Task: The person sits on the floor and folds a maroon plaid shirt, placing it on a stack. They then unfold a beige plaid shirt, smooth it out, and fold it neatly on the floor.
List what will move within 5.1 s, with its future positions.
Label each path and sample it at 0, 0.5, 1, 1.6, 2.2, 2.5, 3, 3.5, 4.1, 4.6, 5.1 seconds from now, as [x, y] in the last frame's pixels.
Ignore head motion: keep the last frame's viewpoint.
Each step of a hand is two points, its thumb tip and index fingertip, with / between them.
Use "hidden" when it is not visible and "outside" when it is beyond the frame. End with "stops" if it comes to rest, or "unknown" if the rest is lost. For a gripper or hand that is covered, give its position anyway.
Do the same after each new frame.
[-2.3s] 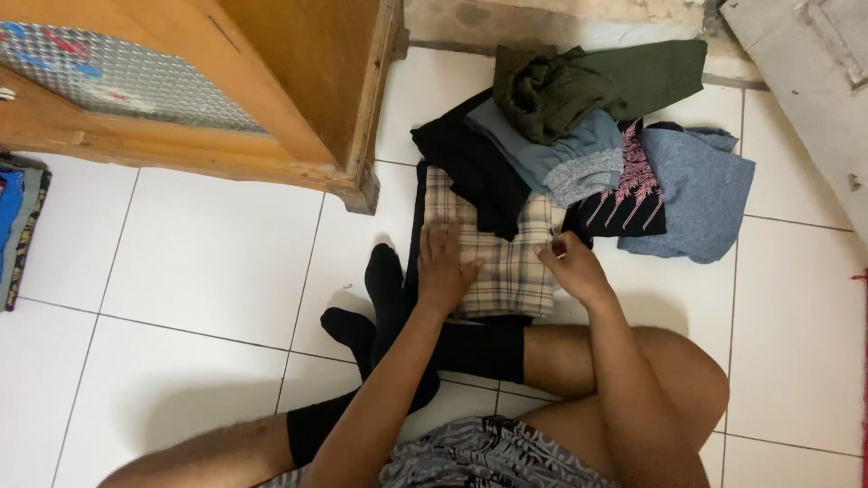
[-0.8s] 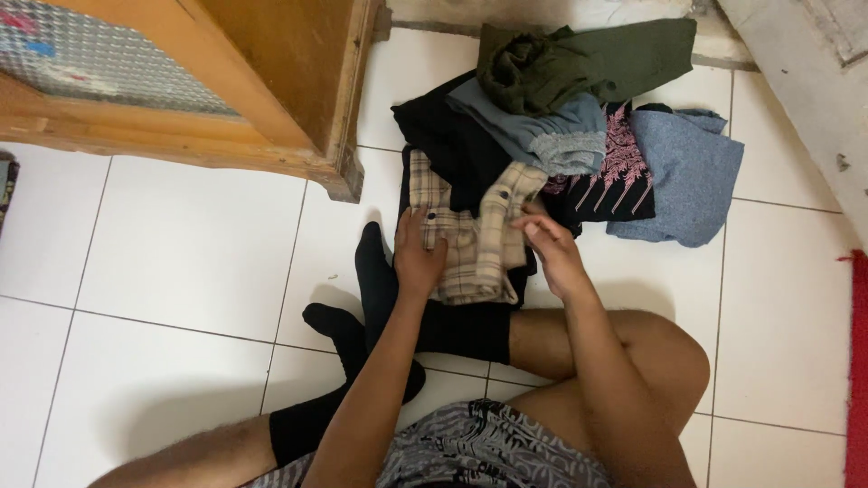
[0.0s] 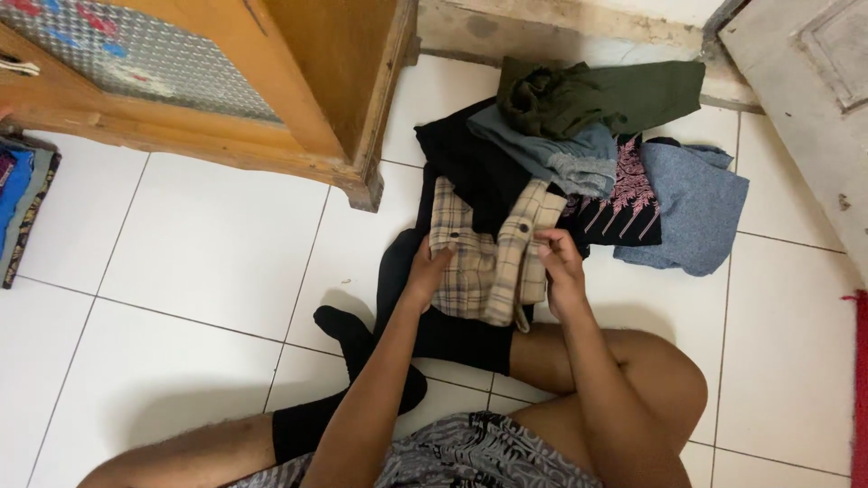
beige plaid shirt: [488, 260] [488, 243] [479, 246] [480, 247] [573, 234] [588, 233] [545, 241] [492, 269] [325, 327] [91, 410] [111, 382]
left hand: [461, 242]/[445, 226] [476, 248]/[459, 224] [445, 261]/[452, 235] [474, 273]/[475, 258] [426, 261]/[435, 247] [457, 280]/[453, 257] [460, 280]/[457, 264] [444, 284]/[452, 257] [293, 371]/[291, 312] [76, 441]/[53, 399] [45, 427]/[53, 422]
right hand: [540, 244]/[538, 235] [515, 249]/[492, 241] [517, 248]/[504, 241] [480, 256]/[506, 216] [601, 250]/[613, 238] [622, 247]/[634, 237] [543, 262]/[561, 222] [476, 297]/[493, 265] [353, 376]/[345, 331] [125, 449]/[105, 385] [137, 325]/[123, 293]

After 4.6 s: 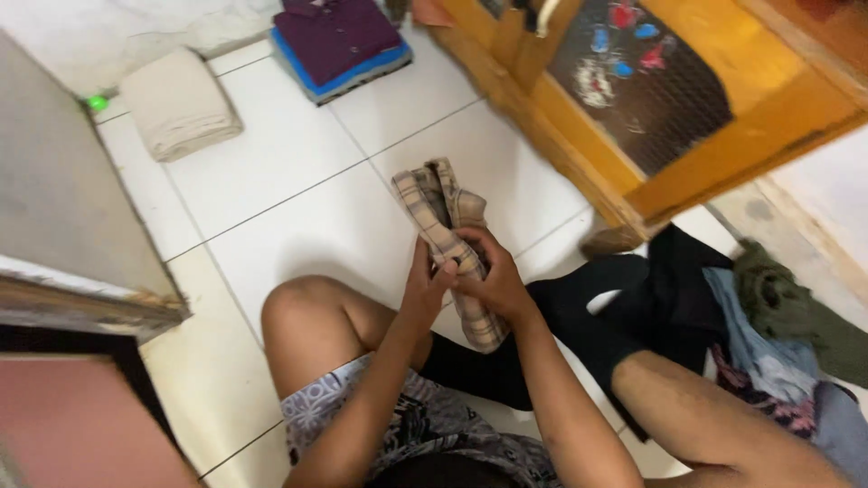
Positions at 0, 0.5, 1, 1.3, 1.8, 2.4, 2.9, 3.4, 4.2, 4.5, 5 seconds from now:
beige plaid shirt: [450, 241] [391, 225] [363, 211] [413, 219] [418, 229] [375, 215] [366, 234] [355, 236] [344, 213] [350, 225] [357, 233]
left hand: [452, 254]/[426, 215] [350, 219]/[321, 216] [309, 243]/[264, 226] [303, 297]/[252, 268] [378, 273]/[332, 241] [249, 213]/[241, 197] [343, 276]/[330, 256] [307, 237]/[273, 196] [358, 218]/[367, 173] [372, 235]/[384, 218] [324, 245]/[318, 243]
right hand: [446, 281]/[456, 233] [438, 206]/[446, 180] [424, 174]/[415, 141] [479, 187]/[480, 143] [485, 186]/[478, 154] [480, 153]/[465, 138] [432, 240]/[411, 228] [423, 248]/[403, 234] [394, 205]/[388, 148] [397, 219]/[386, 212] [399, 170]/[400, 166]

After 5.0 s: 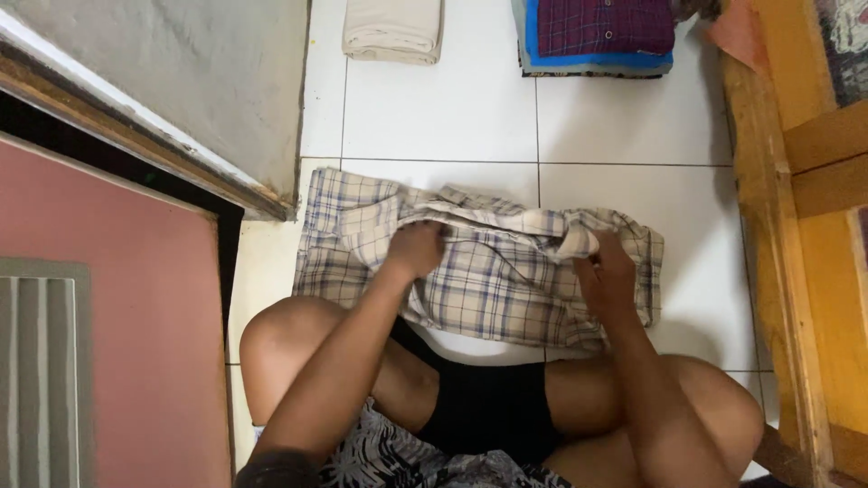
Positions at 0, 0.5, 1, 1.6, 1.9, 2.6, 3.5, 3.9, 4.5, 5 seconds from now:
beige plaid shirt: [481, 264] [482, 233] [484, 234] [481, 230] [480, 225] [483, 225] [486, 218] [486, 219] [481, 224] [478, 227]
left hand: [443, 244]/[439, 233] [410, 217]/[395, 166] [418, 248]/[411, 226] [406, 187]/[388, 148] [403, 183]/[397, 147] [462, 213]/[464, 181] [494, 202]/[496, 171] [494, 204]/[495, 172] [492, 207]/[481, 164] [484, 195]/[477, 164]
right hand: [575, 246]/[580, 240] [559, 217]/[581, 169] [522, 281]/[522, 258] [531, 253]/[522, 242] [530, 248]/[524, 240] [620, 194]/[616, 176] [625, 147]/[628, 144] [547, 172]/[553, 147] [561, 146]/[573, 123] [569, 137]/[578, 134]

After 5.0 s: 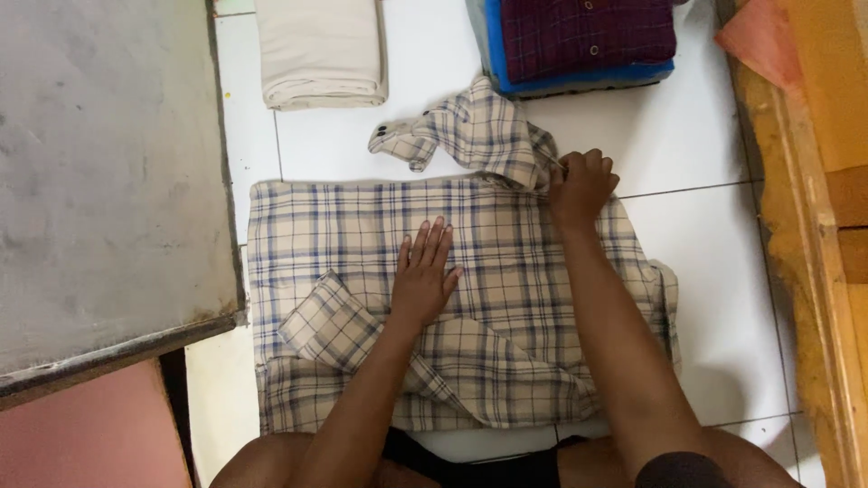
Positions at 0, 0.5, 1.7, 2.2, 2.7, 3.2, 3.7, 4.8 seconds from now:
beige plaid shirt: [461, 298] [460, 296] [459, 298] [471, 314] [476, 350] [461, 437] [464, 405] [454, 402]
left hand: [463, 268]/[449, 228] [442, 254]/[427, 219] [404, 250]/[388, 215] [395, 314]/[393, 292] [413, 432]/[412, 409] outside [362, 432]/[375, 397] outside
right hand: [553, 171]/[563, 167] [526, 226]/[540, 195] [515, 222]/[543, 196] [576, 357]/[572, 336] [524, 420]/[523, 383] [544, 472]/[539, 462] outside outside

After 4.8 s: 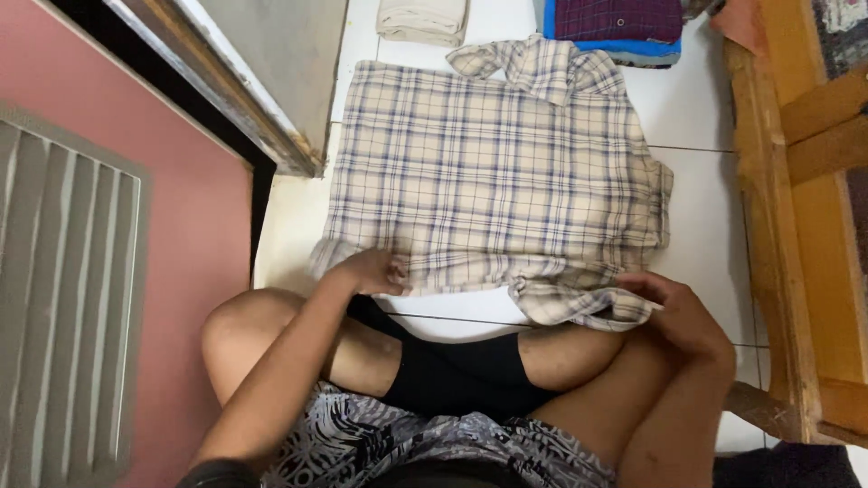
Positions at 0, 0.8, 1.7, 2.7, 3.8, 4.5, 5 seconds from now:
beige plaid shirt: [491, 183] [488, 190] [491, 195] [496, 185] [489, 191] [492, 197] [508, 217]
left hand: [408, 295]/[403, 281] [421, 270]/[420, 266] [383, 265]/[383, 234] [461, 234]/[456, 206] [473, 237]/[472, 224] [545, 301]/[550, 295] [658, 271]/[673, 280]
right hand: [626, 308]/[615, 280] [545, 312]/[539, 291] [591, 291]/[600, 293] [492, 235]/[510, 208] [602, 250]/[606, 232] [587, 293]/[583, 284] [672, 310]/[698, 313]

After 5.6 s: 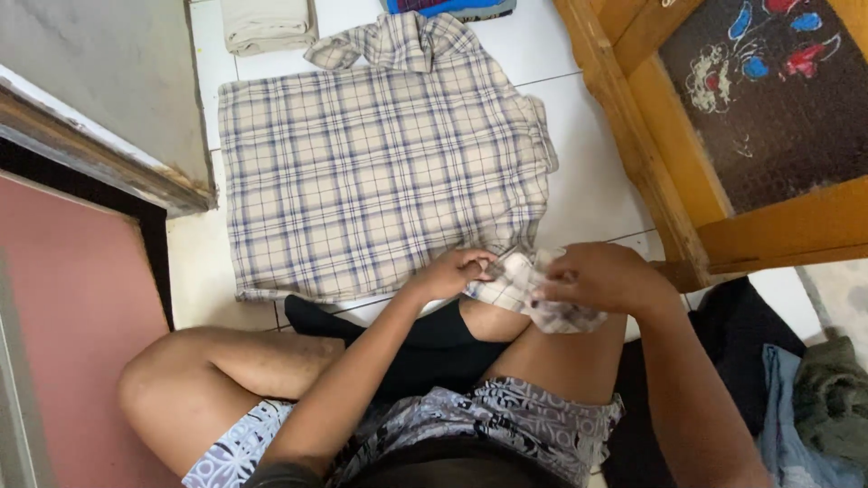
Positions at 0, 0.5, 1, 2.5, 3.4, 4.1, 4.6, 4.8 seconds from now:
left hand: [482, 264]/[496, 258] [463, 245]/[465, 234] [450, 268]/[449, 253] [423, 235]/[411, 213] [453, 218]/[451, 192] stops
right hand: [532, 296]/[551, 288] [471, 214]/[475, 206] [507, 272]/[494, 248] [517, 208]/[519, 202] [482, 191]/[492, 165] [506, 169]/[531, 142] [487, 163]/[501, 140] [493, 163]/[506, 139]

